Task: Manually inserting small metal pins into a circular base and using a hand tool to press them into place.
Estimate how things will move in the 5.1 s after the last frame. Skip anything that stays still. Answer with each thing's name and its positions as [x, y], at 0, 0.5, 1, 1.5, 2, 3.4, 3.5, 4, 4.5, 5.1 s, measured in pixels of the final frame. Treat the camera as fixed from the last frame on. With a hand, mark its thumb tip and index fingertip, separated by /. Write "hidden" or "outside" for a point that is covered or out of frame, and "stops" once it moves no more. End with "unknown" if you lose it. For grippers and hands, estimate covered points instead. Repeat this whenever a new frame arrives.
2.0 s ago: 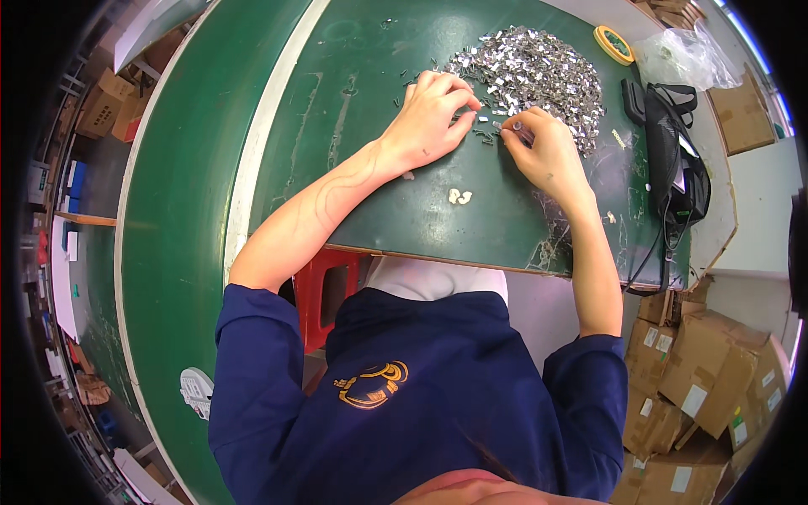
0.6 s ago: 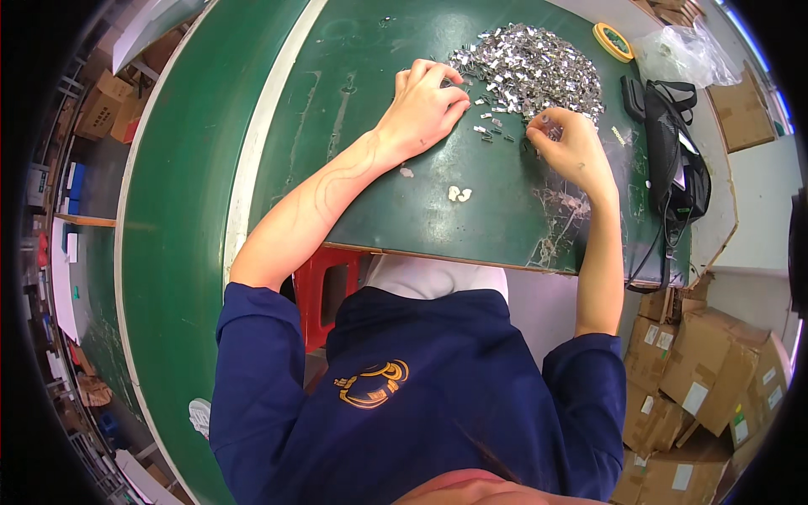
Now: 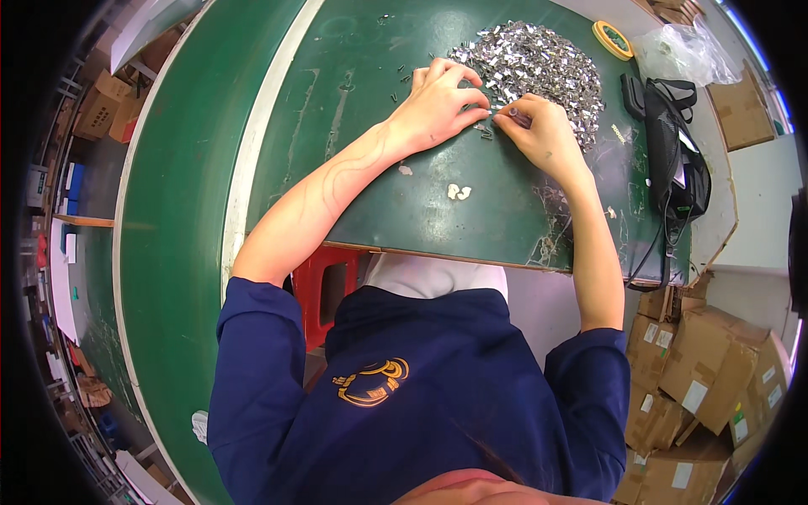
small screwdriver-like hand tool: [516, 115] [520, 117] [518, 130] [523, 128] [536, 121] [506, 149] [494, 167] [457, 218] [469, 228] [517, 142]
left hand: [479, 113]/[481, 106] [471, 119]/[475, 113] [455, 108]/[465, 98] [454, 122]/[468, 112] [430, 89]/[432, 74] [451, 95]/[449, 88] [421, 59]/[420, 51] [303, 14]/[299, 13] outside outside
right hand: [499, 119]/[505, 114] [506, 121]/[511, 114] [504, 127]/[503, 115] [501, 130]/[498, 121] [522, 119]/[524, 108] [488, 145]/[486, 132] [478, 159]/[475, 144] [460, 217]/[446, 186] [466, 217]/[455, 194] [494, 138]/[491, 123]

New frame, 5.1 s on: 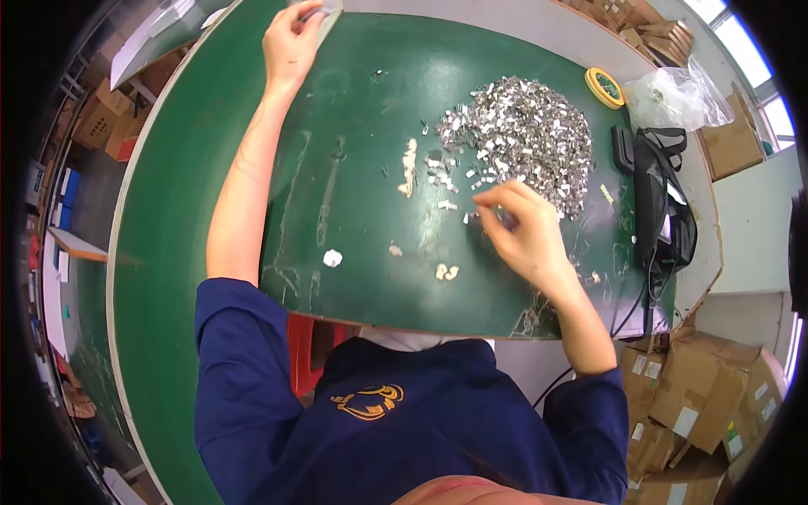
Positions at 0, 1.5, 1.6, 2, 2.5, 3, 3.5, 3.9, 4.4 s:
round grey plastic base: [323, 16] [446, 303] [445, 302] [448, 303] [448, 303] [446, 303] [446, 303] [447, 303] hidden
small screwdriver-like hand tool: [508, 218] [518, 314] [517, 314] [520, 273] [504, 264] [489, 304] [475, 318] [510, 283] [480, 283]
left hand: [318, 13]/[315, 3] [433, 318]/[438, 305] [433, 317]/[438, 305] [441, 297]/[446, 279] [440, 297]/[447, 285] [430, 297]/[434, 286] [428, 296]/[433, 288] [453, 347]/[435, 260] unknown
right hand: [486, 214]/[483, 199] [481, 302]/[476, 294] [480, 303]/[476, 295] [476, 281]/[474, 274] [466, 281]/[467, 277] [464, 291]/[456, 283] [467, 308]/[453, 294] [507, 262]/[526, 294] [495, 246]/[508, 297]

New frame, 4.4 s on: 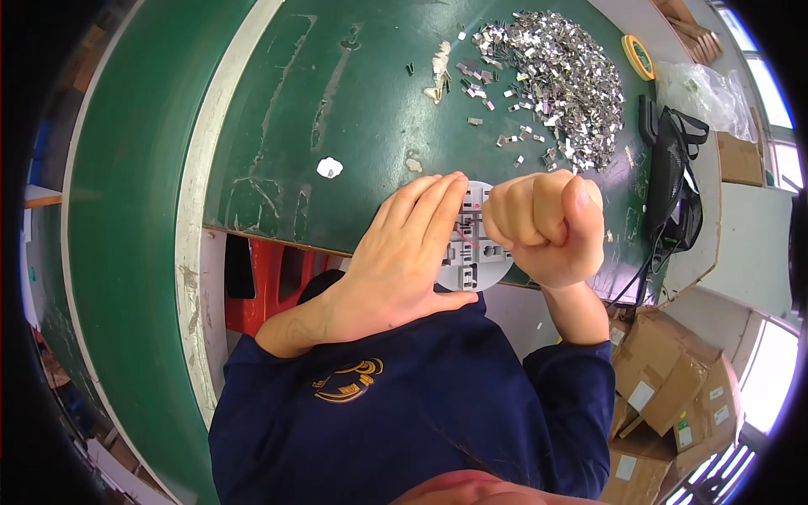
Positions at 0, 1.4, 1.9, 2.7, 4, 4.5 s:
small screwdriver-like hand tool: [537, 218] [545, 188] [552, 215] [552, 261] [494, 242] [468, 233]
right hand: [574, 178]/[561, 241] [475, 192]/[463, 182] [472, 213]/[476, 194] [495, 241]/[500, 231] [498, 224]/[492, 213] [488, 219]/[486, 210]

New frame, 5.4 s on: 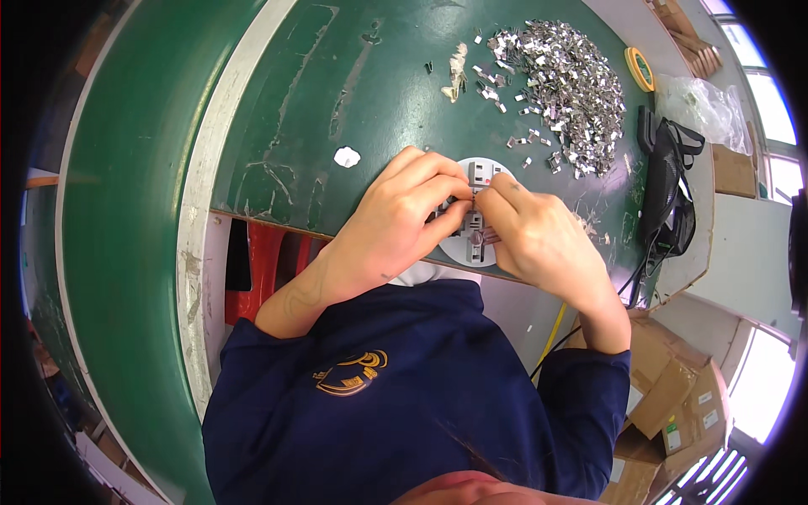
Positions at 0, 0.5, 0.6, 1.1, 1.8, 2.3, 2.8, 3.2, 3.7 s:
round grey plastic base: [472, 212] [473, 212] [472, 212] [471, 207] [470, 206] [472, 205] [473, 206] [471, 202] [150, 116]
small screwdriver-like hand tool: [486, 236] [508, 226] [513, 224] [543, 210] [560, 197] [555, 190] [544, 188] [553, 178] [582, 177]
left hand: [461, 207]/[467, 192] [476, 261]/[482, 158] [474, 262]/[482, 156] [473, 258]/[477, 154] [472, 256]/[474, 150] [474, 255]/[474, 153] [474, 256]/[476, 151] [472, 253]/[473, 149] [193, 105]/[145, 120]
right hand: [496, 222]/[496, 213] [620, 191]/[575, 250] [601, 186]/[561, 246] [552, 167]/[524, 224] [575, 147]/[543, 202] [573, 165]/[564, 207] [569, 147]/[557, 200] [560, 121]/[544, 187] [619, 121]/[594, 182]

